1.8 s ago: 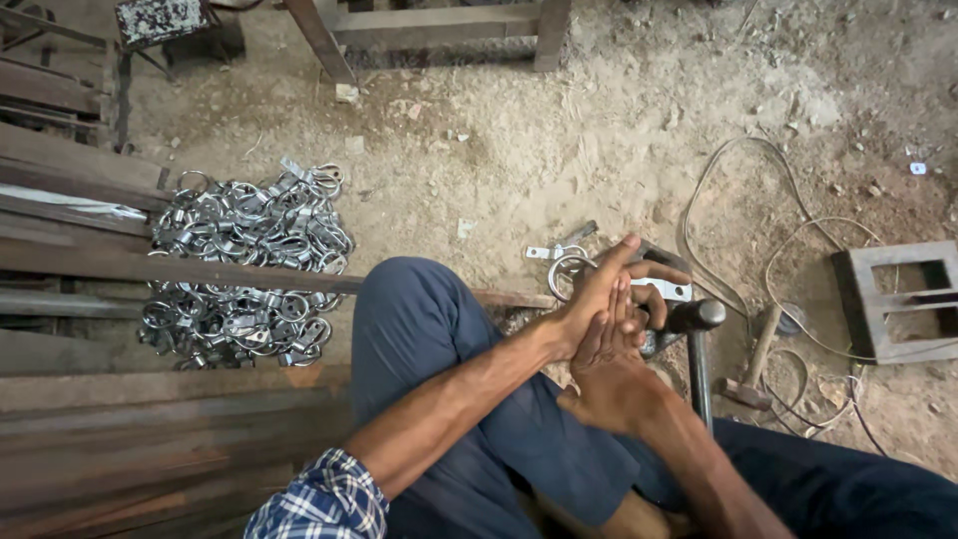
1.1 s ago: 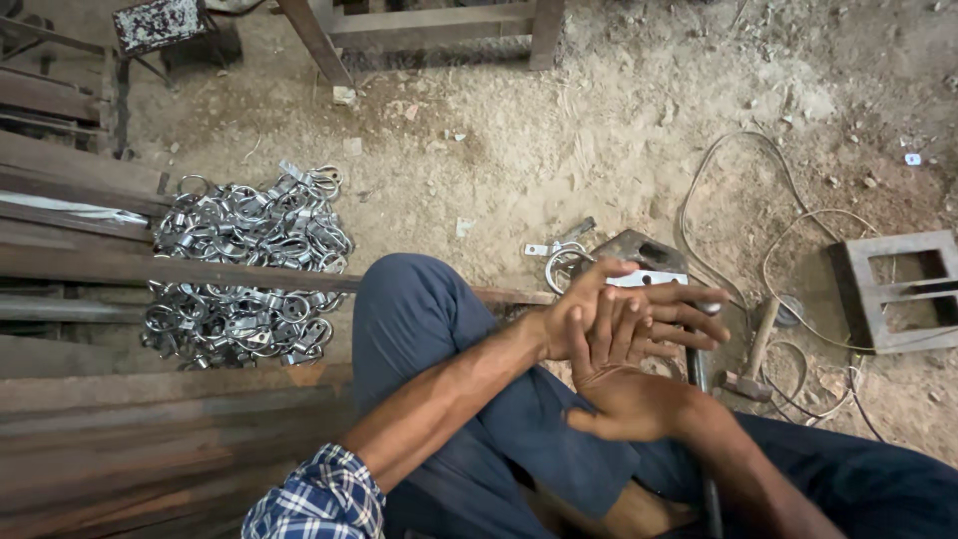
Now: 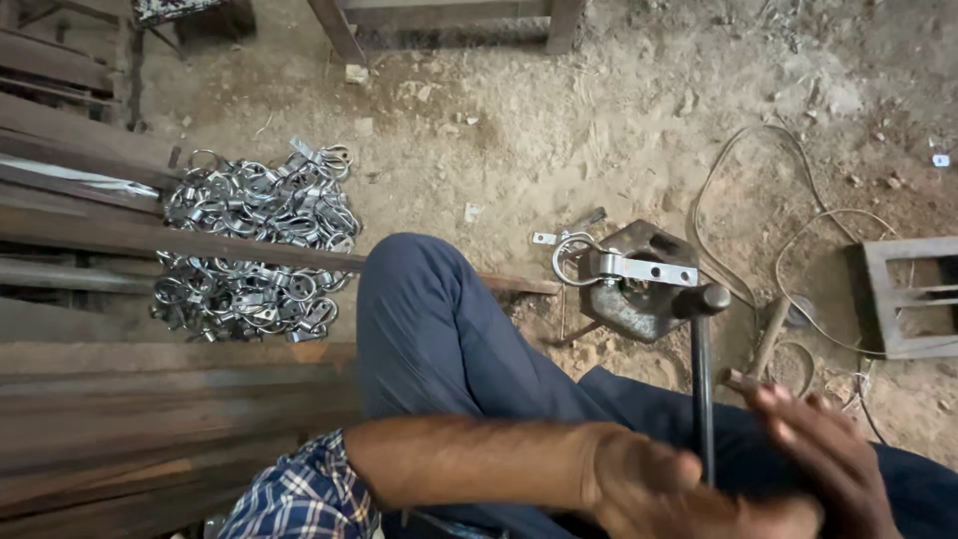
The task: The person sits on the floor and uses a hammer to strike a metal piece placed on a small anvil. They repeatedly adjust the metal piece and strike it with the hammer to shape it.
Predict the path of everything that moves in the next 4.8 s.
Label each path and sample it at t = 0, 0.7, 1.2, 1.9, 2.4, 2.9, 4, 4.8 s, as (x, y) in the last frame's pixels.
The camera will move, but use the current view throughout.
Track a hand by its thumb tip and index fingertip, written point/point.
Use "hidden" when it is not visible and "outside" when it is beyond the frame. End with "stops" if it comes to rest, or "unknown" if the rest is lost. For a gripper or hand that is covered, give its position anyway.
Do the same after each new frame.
left hand: (735, 422)/(770, 427) (623, 255)/(708, 253) (617, 240)/(698, 233) (742, 379)/(742, 384) (723, 374)/(731, 365) (728, 365)/(718, 375) (730, 365)/(717, 367) (735, 371)/(761, 350)
right hand: (799, 500)/(782, 419) (613, 316)/(604, 281) (787, 350)/(674, 265) (894, 389)/(780, 291) (833, 372)/(724, 304) (827, 356)/(727, 300) (795, 336)/(699, 308) (714, 329)/(706, 357)

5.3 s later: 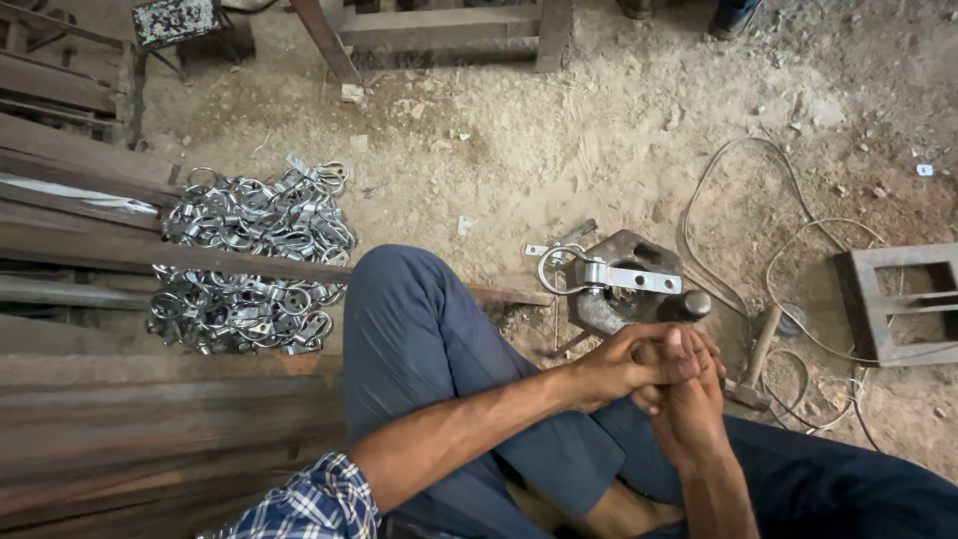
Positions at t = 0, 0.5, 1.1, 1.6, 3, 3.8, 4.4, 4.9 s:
left hand: (691, 367)/(713, 358) (679, 335)/(705, 313) (651, 299)/(683, 292) (684, 336)/(736, 346) (672, 329)/(687, 264) (686, 357)/(697, 329) (655, 300)/(674, 302) (630, 286)/(681, 335)
right hand: (679, 338)/(659, 341) (699, 355)/(721, 337) (687, 382)/(697, 368) (609, 421)/(599, 424) (614, 392)/(634, 360) (593, 386)/(624, 350) (633, 362)/(623, 366) (619, 361)/(640, 318)

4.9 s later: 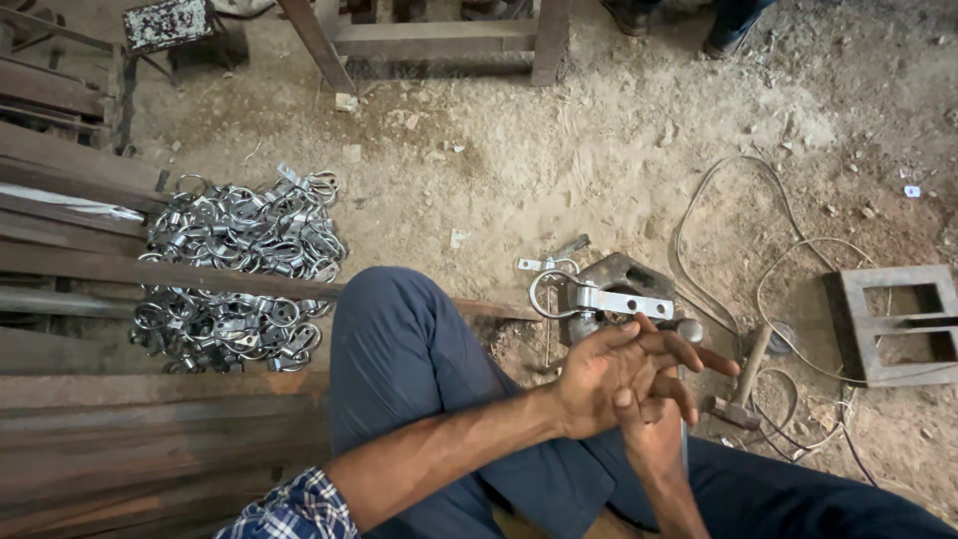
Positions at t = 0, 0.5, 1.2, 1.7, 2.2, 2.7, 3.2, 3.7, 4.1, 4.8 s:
left hand: (636, 316)/(688, 370) (638, 322)/(693, 368) (648, 327)/(704, 373) (647, 326)/(700, 381) (640, 326)/(679, 372) (652, 337)/(684, 378) (651, 336)/(640, 384) (660, 345)/(667, 380) (658, 394)/(617, 425) outside
right hand: (623, 390)/(644, 344) (639, 378)/(650, 357) (598, 399)/(655, 340) (641, 387)/(640, 375) (636, 379)/(657, 336) (639, 370)/(636, 362) (651, 368)/(641, 324) (645, 368)/(644, 348) (682, 387)/(684, 341) (764, 422)/(717, 341)

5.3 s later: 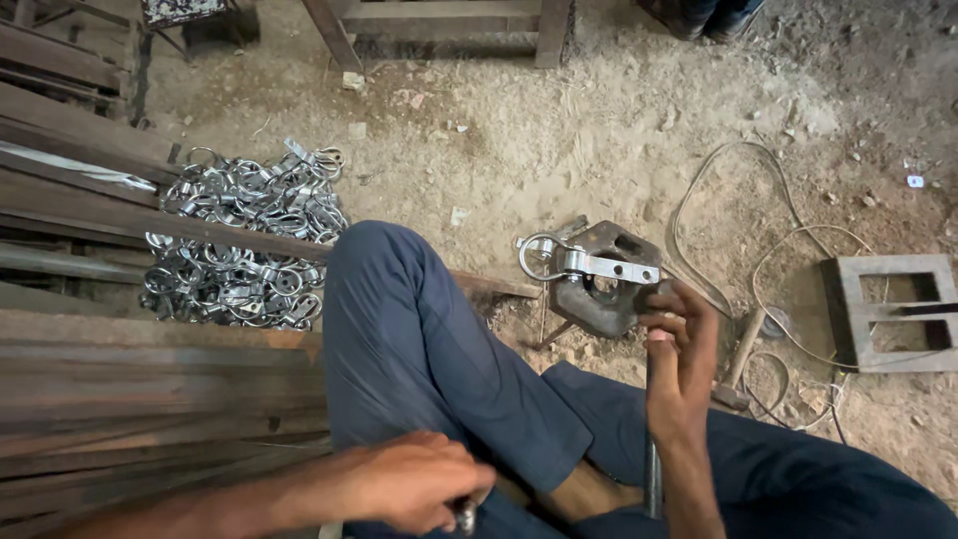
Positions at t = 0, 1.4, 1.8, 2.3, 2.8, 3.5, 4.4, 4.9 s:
steel punch: (469, 512) (632, 273) (631, 276) (627, 273) (653, 273) (649, 277) (652, 281) (662, 282)
left hand: (451, 521)/(474, 496) (631, 248)/(639, 230) (629, 250)/(634, 232) (620, 242)/(632, 221) (635, 268)/(651, 236) (635, 280)/(653, 234) (632, 279)/(656, 239) (634, 284)/(659, 243)
right hand: (662, 332)/(683, 285) (627, 312)/(622, 297) (623, 314)/(621, 300) (635, 312)/(627, 294) (666, 308)/(638, 300) (665, 315)/(636, 308) (666, 315)/(638, 308) (679, 317)/(661, 300)

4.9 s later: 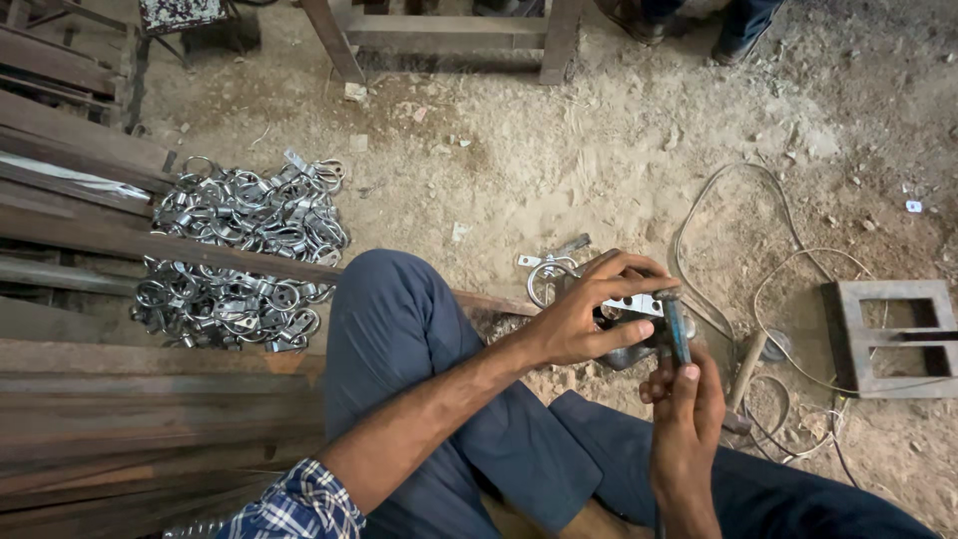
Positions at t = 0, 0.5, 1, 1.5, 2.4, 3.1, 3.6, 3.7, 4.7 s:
steel-handled hammer: (665, 359) (665, 359) (665, 359) (665, 359) (665, 359) (715, 400) (713, 405) (717, 403) (770, 401)
steel punch: (677, 332) (677, 332) (676, 332) (684, 342) (658, 317) (561, 487) (533, 504) (576, 426) (645, 274)
metal strap with ring: (611, 301) (611, 301) (611, 301) (611, 301) (611, 301) (611, 301) (611, 301) (611, 301) (611, 280)
left hand: (647, 333)/(672, 289) (647, 332)/(673, 288) (647, 332)/(671, 291) (645, 332)/(669, 293) (655, 327)/(677, 314) (529, 503)/(514, 474) (513, 524)/(514, 502) (569, 472)/(565, 443) (670, 287)/(666, 271)
right hand: (692, 364)/(671, 343) (685, 365)/(680, 343) (678, 362)/(681, 341) (682, 367)/(699, 340) (673, 351)/(665, 325) (650, 358)/(657, 365) (657, 358)/(649, 365) (667, 352)/(647, 362) (688, 349)/(653, 358)

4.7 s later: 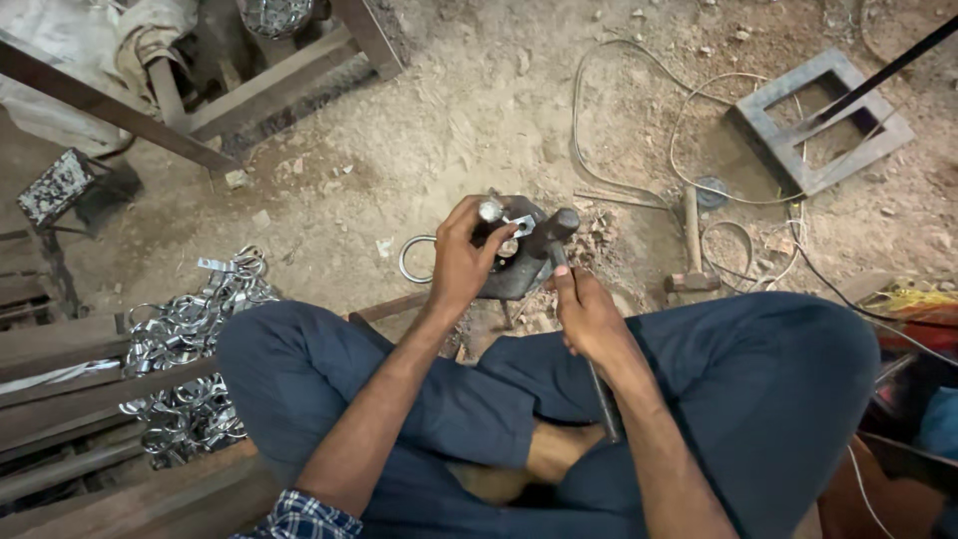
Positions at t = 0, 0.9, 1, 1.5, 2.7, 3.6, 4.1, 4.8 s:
steel-handled hammer: (572, 292) (608, 215) (679, 200) (609, 217) (576, 242) (601, 302) (612, 301) (620, 305)
steel punch: (485, 225) (497, 217) (498, 214) (507, 226) (522, 241) (540, 232) (536, 221) outside
metal strap with ring: (467, 244) (439, 255) stops
left hand: (512, 224)/(502, 212) (513, 225)/(500, 209) (515, 224)/(501, 208) (518, 236)/(512, 218) (529, 249)/(525, 226) (535, 245)/(528, 225) (532, 237)/(526, 217) outside
right hand: (563, 267)/(550, 289) (593, 243)/(594, 249) (597, 236)/(601, 235) (592, 238)/(606, 249) (548, 258)/(567, 248) (614, 278)/(596, 303) (620, 271)/(601, 296) (632, 272)/(608, 298)

